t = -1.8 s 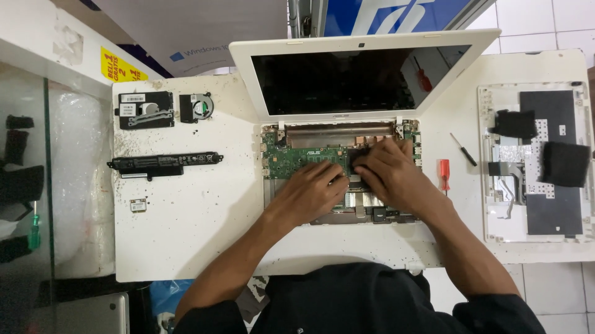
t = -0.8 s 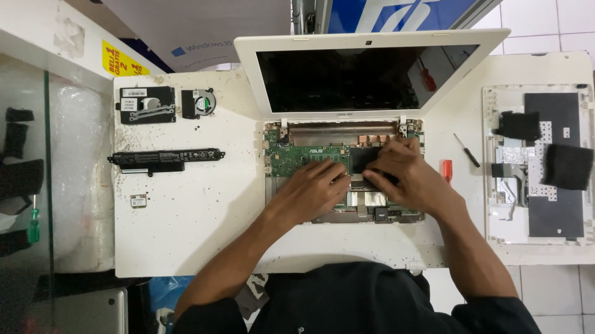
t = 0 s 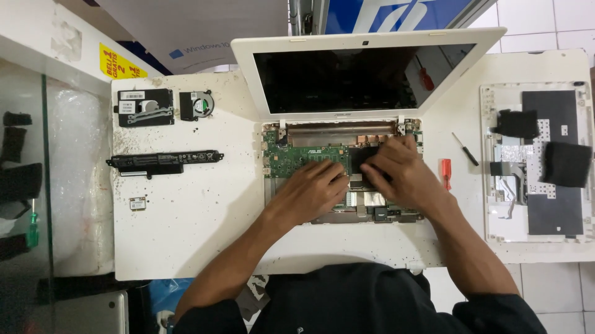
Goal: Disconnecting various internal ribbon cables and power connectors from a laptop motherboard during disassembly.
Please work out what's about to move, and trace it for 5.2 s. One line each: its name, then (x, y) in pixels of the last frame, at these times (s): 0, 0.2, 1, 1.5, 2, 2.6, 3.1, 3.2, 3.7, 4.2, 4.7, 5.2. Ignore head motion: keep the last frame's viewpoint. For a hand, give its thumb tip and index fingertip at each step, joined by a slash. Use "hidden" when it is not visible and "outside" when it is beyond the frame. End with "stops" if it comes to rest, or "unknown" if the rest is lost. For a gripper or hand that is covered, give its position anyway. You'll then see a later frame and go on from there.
right hand: (362, 169)/(370, 171) (357, 166)/(366, 168) (359, 178)/(370, 183) (348, 181)/(348, 177) (356, 167)/(357, 162) (353, 171)/(347, 164) (355, 164)/(350, 160) (358, 159)/(355, 155) (353, 171)/(358, 175) (356, 166)/(362, 170) (357, 172)/(360, 173) (357, 171)/(360, 170)

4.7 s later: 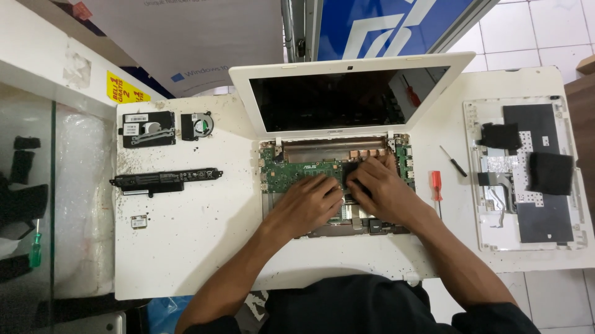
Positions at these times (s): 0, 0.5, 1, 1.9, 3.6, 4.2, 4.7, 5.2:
thin black cable: hidden hidden hidden (349, 197) (345, 186) (345, 185) (353, 189) (352, 192)
left hand: (340, 196)/(335, 199) (339, 196)/(336, 198) (338, 197)/(335, 199) (343, 201)/(338, 200) (330, 183)/(330, 181) (330, 183)/(331, 179) (332, 188)/(339, 182) (341, 194)/(340, 193)
right hand: (348, 185)/(352, 185) (349, 183)/(351, 182) (348, 191)/(355, 192) (352, 202)/(355, 197) (390, 27)/(388, 17) unknown

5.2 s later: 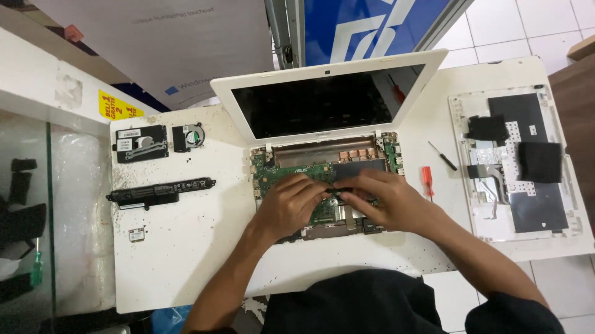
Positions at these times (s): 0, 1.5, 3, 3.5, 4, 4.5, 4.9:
small black foam piece: hidden (347, 165) (350, 188) (344, 167) stops
thin black cable: (340, 190) (348, 200) stops
left hand: (331, 193)/(329, 192) (336, 194)/(331, 192) (334, 192)/(330, 192) (332, 192)/(329, 190) (330, 189)/(327, 187) (329, 185)/(326, 178) (328, 185)/(325, 178)
right hand: (342, 200)/(337, 191) (346, 183)/(344, 179) (340, 194)/(342, 192) (341, 184)/(340, 180) (344, 186)/(339, 180) stops

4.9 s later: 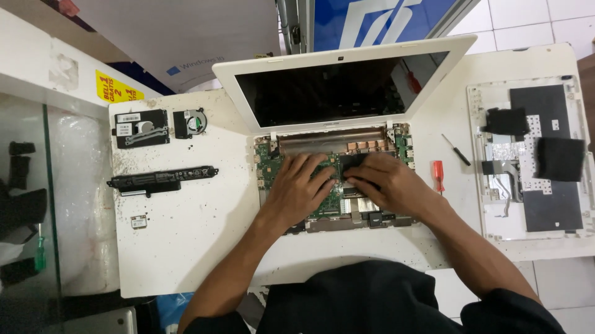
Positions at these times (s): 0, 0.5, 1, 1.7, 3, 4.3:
small black foam piece: (352, 162) (355, 161) (351, 166) (377, 184) (393, 176) (359, 179)
left hand: (334, 180)/(331, 173) (333, 181)/(332, 174) (332, 182)/(330, 175) (340, 187)/(339, 175) (332, 181)/(330, 178) (310, 168)/(306, 166)
right hand: (351, 184)/(346, 177) (356, 169)/(352, 161) (347, 176)/(345, 170) (351, 189)/(350, 183) (386, 185)/(381, 177) (350, 185)/(347, 178)

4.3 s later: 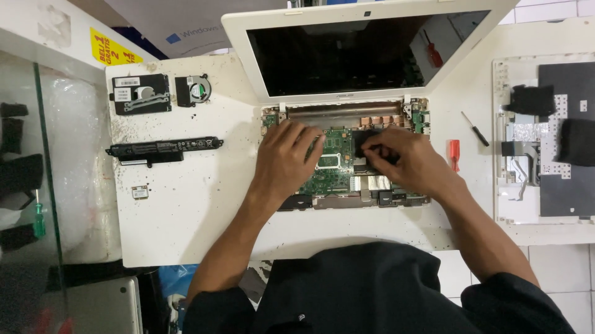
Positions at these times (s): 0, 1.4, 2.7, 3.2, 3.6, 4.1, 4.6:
small black foam piece: (374, 151) (272, 126) (265, 126) (261, 124) (255, 129) (329, 126) (361, 130)
left hand: (323, 137)/(319, 135) (246, 143)/(245, 138) (244, 152)/(249, 148) (242, 151)/(248, 147) (244, 151)/(248, 149) (263, 137)/(262, 126) (314, 144)/(305, 143)
right hand: (364, 157)/(361, 150) (270, 132)/(266, 127) (254, 127)/(260, 124) (252, 129)/(253, 123) (251, 136)/(250, 128) (319, 129)/(315, 121) (358, 127)/(353, 120)

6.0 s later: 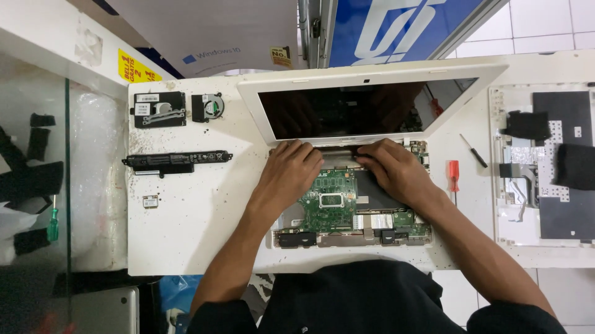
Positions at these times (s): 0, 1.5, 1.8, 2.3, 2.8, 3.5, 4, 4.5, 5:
small black foam piece: (363, 156) (320, 165) (288, 163) (282, 164) (277, 165) (287, 186) (294, 203) (287, 201) (273, 200)
left hand: (321, 158)/(315, 161) (270, 141)/(261, 149) (263, 152)/(257, 154) (253, 147)/(250, 146) (256, 150)/(256, 147) (255, 155)/(257, 147) (260, 168)/(257, 169) (259, 178)/(252, 165) (256, 181)/(252, 164)
right hand: (360, 159)/(359, 154) (316, 169)/(313, 164) (281, 163)/(277, 157) (268, 163)/(263, 156) (264, 165)/(265, 161) (274, 179)/(273, 174) (273, 209)/(282, 205) (268, 205)/(275, 205) (261, 196)/(262, 198)

